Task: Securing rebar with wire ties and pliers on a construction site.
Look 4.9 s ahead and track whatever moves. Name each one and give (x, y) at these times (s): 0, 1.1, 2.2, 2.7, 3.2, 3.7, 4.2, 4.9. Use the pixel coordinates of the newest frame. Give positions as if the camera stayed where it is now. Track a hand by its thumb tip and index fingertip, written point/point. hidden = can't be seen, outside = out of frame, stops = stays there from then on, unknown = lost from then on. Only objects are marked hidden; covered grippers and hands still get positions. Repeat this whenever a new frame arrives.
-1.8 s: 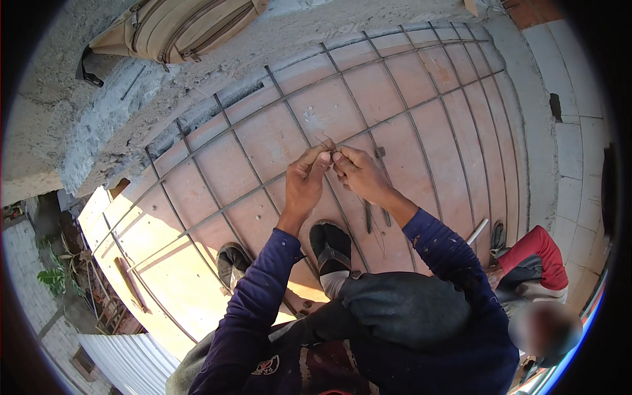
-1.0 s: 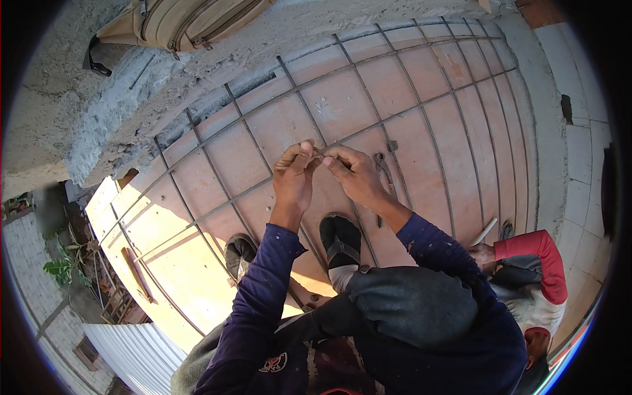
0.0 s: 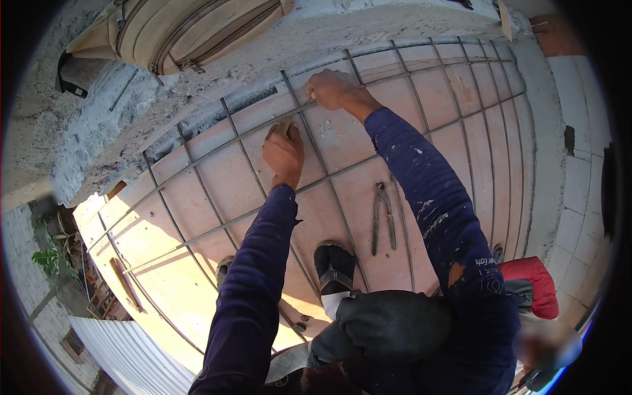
metal pincer pliers: (382, 210) (382, 210) (382, 210) (382, 210) (382, 210) (382, 210) (377, 212) (356, 127)
thin tie wire: (308, 102) (300, 111) (307, 116) (314, 142) (306, 167) (304, 101) (343, 85) (352, 82)
left hand: (294, 125)/(290, 121) (301, 122)/(296, 121) (295, 112)/(296, 99) (296, 105)/(303, 99) (304, 99)/(307, 96) (303, 106)/(305, 94) stops
right hand: (318, 95)/(314, 95) (309, 99)/(309, 97) (307, 115)/(304, 113) (306, 122)/(302, 119) (300, 114)/(293, 111) (307, 101)/(307, 104) (385, 223)/(394, 199) (394, 136)/(385, 119)

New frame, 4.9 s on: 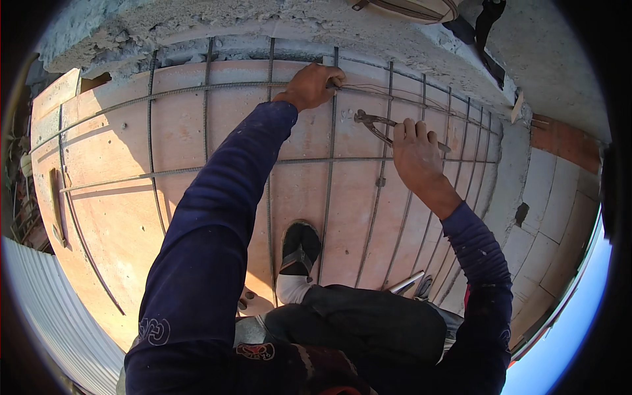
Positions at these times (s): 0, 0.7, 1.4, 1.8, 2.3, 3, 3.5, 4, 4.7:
metal pincer pliers: (387, 128) (360, 91) (344, 92) (337, 89) (342, 121) (365, 98) (361, 103) (363, 131) (371, 113)
thin tie wire: (385, 91) (419, 94) (401, 120) hidden hidden hidden (396, 155) (389, 164) (396, 170)
left hand: (332, 91)/(342, 80) (330, 91)/(340, 80) (325, 90)/(333, 80) (312, 77)/(321, 68) (315, 79)/(321, 70) (323, 91)/(330, 80) (325, 94)/(334, 82) (358, 105)/(352, 108) (367, 95)/(370, 99)
right hand: (402, 149)/(402, 133) (382, 106)/(374, 87) (364, 128)/(367, 105) (340, 107)/(345, 99) (332, 118)/(330, 110) (379, 118)/(382, 95) (372, 122)/(374, 118) (375, 119)/(361, 140) (387, 136)/(393, 128)

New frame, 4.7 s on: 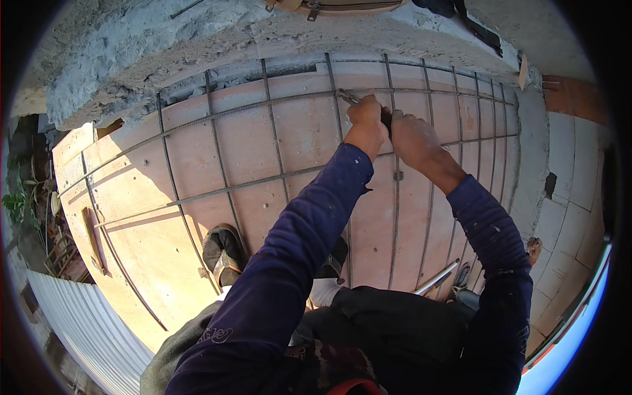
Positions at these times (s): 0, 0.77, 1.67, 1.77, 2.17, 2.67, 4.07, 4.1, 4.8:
metal pincer pliers: (375, 110) (373, 114) (379, 138) (381, 163) (376, 202) (377, 224) stops
thin tie wire: (409, 163) (417, 167) (420, 207) (419, 230) (365, 197) (363, 211) (275, 107) (273, 108) (310, 156)
left hand: (370, 93)/(374, 96) (364, 88)/(371, 92) (362, 119)/(376, 122) (359, 138)/(375, 138) (367, 186)/(368, 187) (361, 199)/(368, 198) (259, 97)/(257, 103) (258, 97)/(256, 103) (271, 105)/(267, 103)
right hand: (396, 130)/(402, 120) (386, 143)/(394, 134) (383, 183)/(389, 180) (383, 201)/(383, 201) (367, 229)/(374, 207) (372, 219)/(381, 199) (283, 113)/(282, 112) (281, 111)/(280, 111) (278, 112)/(280, 121)

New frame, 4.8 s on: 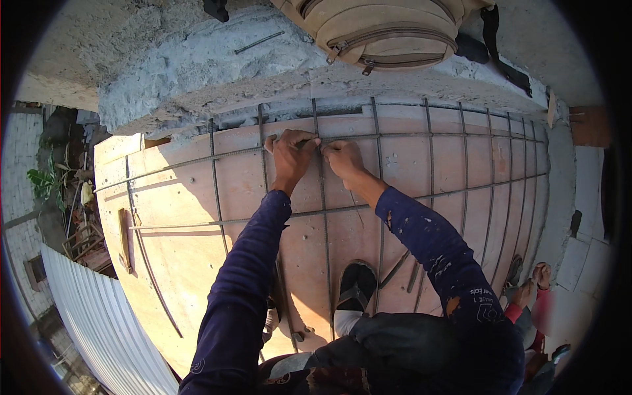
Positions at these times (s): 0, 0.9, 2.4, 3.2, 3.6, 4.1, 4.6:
metal pincer pliers: (405, 265) (405, 265) (405, 265) (423, 263) (375, 177) (332, 140) (324, 141)
thin tie wire: (350, 193) (344, 184) (338, 148) (353, 150) (350, 146) (350, 145) (354, 148)
left hand: (317, 142)/(313, 139) (316, 149)/(314, 142) (318, 142)/(317, 139) (318, 143)/(315, 123) stops
right hand: (322, 148)/(323, 157) (316, 148)/(317, 157) (357, 139)/(351, 156) (422, 262)/(431, 251) (414, 188)/(406, 173) (376, 144)/(356, 125) (372, 144)/(347, 126)

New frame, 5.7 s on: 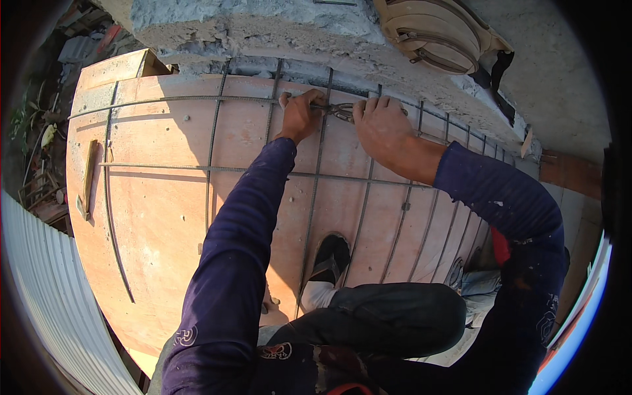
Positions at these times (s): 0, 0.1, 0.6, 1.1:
right hand: (373, 134)/(365, 109) (370, 133)/(367, 118) (363, 130)/(372, 141) (379, 127)/(376, 108)

